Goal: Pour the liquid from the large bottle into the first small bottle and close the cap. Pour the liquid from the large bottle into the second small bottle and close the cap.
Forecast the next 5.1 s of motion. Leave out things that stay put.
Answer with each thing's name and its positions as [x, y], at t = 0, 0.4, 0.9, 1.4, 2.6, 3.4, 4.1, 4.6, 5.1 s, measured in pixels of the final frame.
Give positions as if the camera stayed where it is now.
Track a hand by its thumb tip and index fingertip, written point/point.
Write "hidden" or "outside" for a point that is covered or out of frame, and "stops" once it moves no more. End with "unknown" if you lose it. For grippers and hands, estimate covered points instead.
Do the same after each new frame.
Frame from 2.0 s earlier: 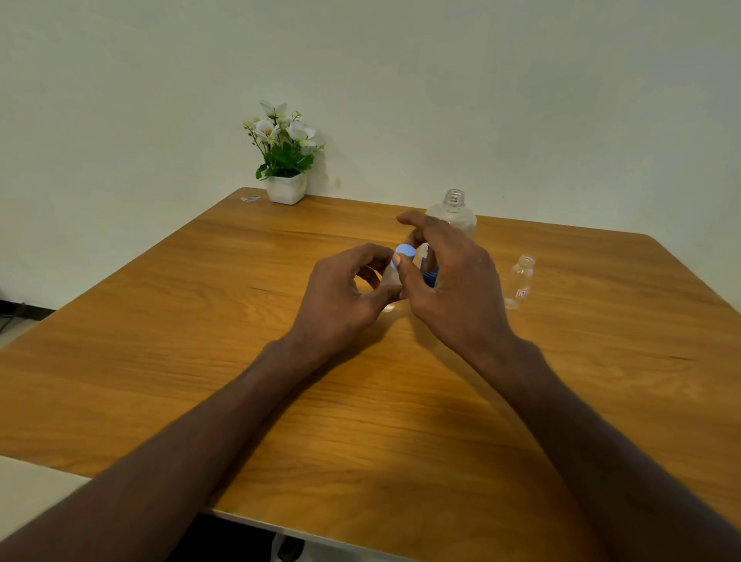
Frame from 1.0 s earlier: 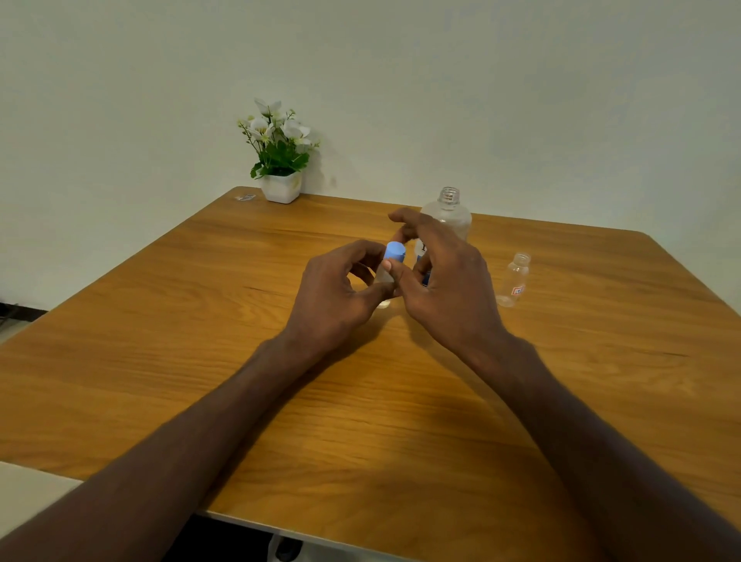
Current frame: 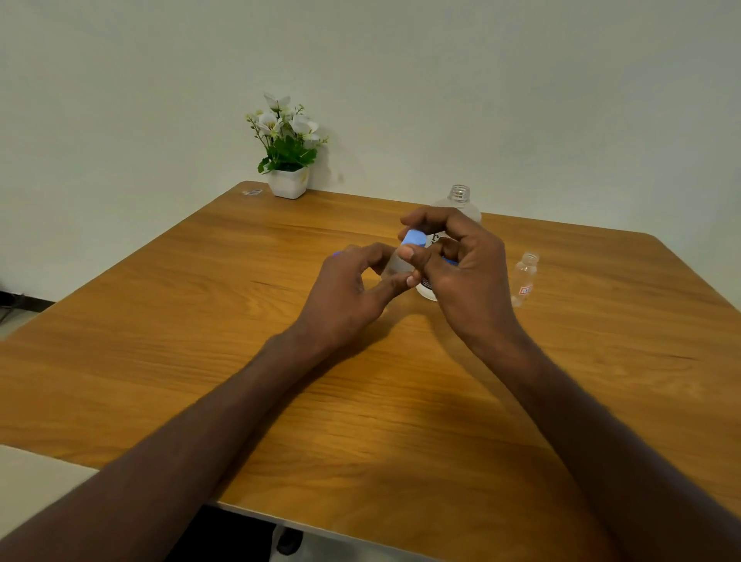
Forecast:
small clear bottle: [399, 265] [405, 274] [406, 275] [403, 297] stops
light blue cap: [413, 241] [412, 243] [414, 243] [407, 261] [407, 268] stops
large clear bottle with blue label: [450, 240] [450, 240] [450, 240] [450, 240] [461, 241] [644, 207] [580, 238] [565, 236] [554, 243]
small clear bottle: [524, 280] [524, 280] [524, 280] [524, 280] [524, 280] [524, 280] [494, 253] stops
left hand: [414, 275]/[409, 256] [411, 285]/[415, 270] [417, 279]/[413, 267] [411, 295]/[407, 275] [393, 245]/[389, 237] [546, 289]/[504, 233] [517, 249]/[516, 242] [504, 259]/[496, 237] [506, 260]/[494, 234]
right hand: [405, 249]/[408, 222] [404, 250]/[406, 228] [400, 246]/[410, 224] [389, 265]/[399, 242] [433, 227]/[474, 206] [614, 182]/[670, 167] [546, 232]/[595, 199] [529, 258]/[570, 201] [524, 268]/[552, 210]

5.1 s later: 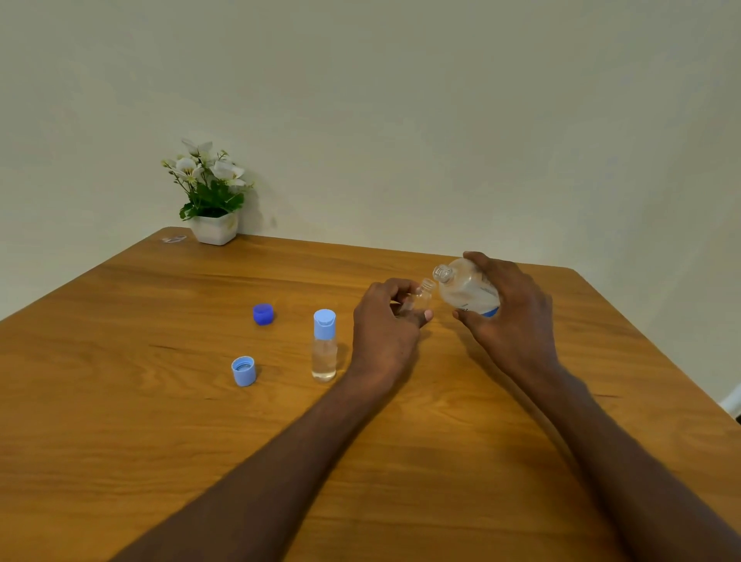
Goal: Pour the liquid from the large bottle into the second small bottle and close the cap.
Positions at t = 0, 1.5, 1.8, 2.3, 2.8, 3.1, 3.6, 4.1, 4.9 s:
right hand: [451, 313]/[471, 254] [467, 312]/[467, 252] [469, 313]/[467, 252] [472, 311]/[466, 252] stops

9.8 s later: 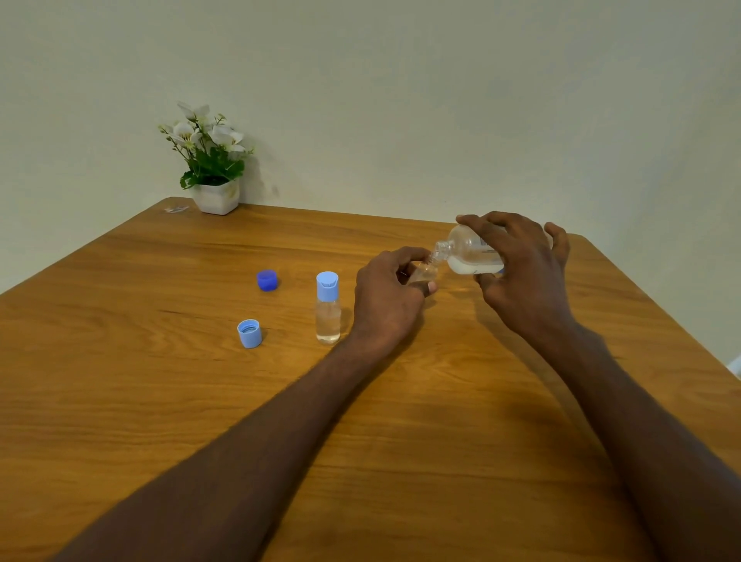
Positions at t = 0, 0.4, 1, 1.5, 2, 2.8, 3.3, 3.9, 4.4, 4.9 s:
left hand: [432, 280]/[424, 245] [433, 279]/[424, 245] [433, 280]/[424, 246] [434, 280]/[425, 245] [434, 280]/[425, 243] [434, 279]/[425, 244] [435, 279]/[426, 245] [433, 277]/[424, 243] [419, 269]/[413, 241] [423, 267]/[414, 240]
right hand: [481, 275]/[468, 216] [481, 276]/[467, 217] [482, 277]/[467, 216] [481, 276]/[467, 217] [482, 277]/[468, 216] [482, 275]/[467, 217] [480, 278]/[468, 216] [464, 278]/[474, 213] [451, 264]/[488, 215] [451, 257]/[504, 199]

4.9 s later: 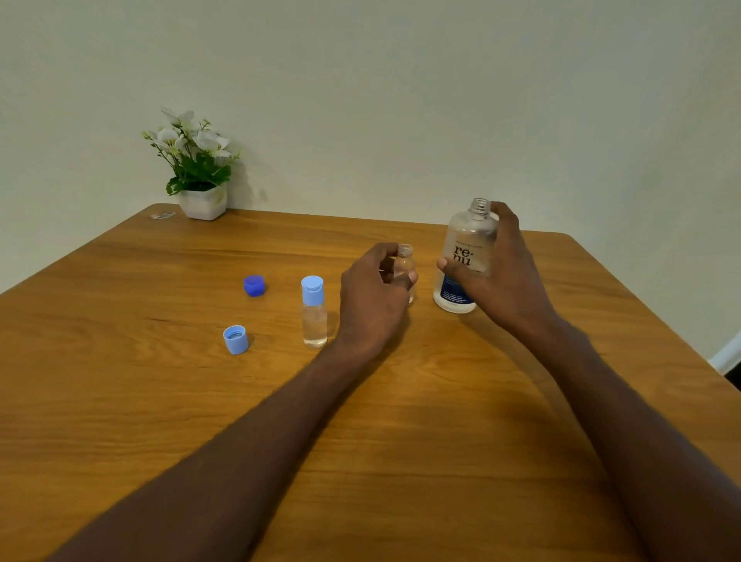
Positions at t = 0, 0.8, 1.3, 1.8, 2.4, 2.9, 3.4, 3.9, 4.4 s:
small clear bottle: [404, 272] [418, 270] [410, 293] [245, 314] [168, 348] [323, 359] [418, 291] [416, 285] [409, 292]
light blue cap: [236, 340] [236, 340] [236, 340] hidden hidden [444, 301] [432, 235] [430, 250] [424, 261]
left hand: [410, 269]/[400, 243] [427, 271]/[417, 241] [424, 293]/[410, 261] [262, 319]/[238, 286] [184, 337]/[148, 308] [335, 361]/[319, 316] [430, 290]/[418, 260] [426, 287]/[420, 262] [424, 289]/[414, 261]
right hand: [436, 259]/[487, 200] [490, 222]/[512, 192] [520, 215]/[530, 186] [350, 286]/[341, 263] [236, 362]/[210, 348] [436, 305]/[426, 274] [432, 236]/[433, 224] [423, 258]/[429, 241] [418, 267]/[419, 245]

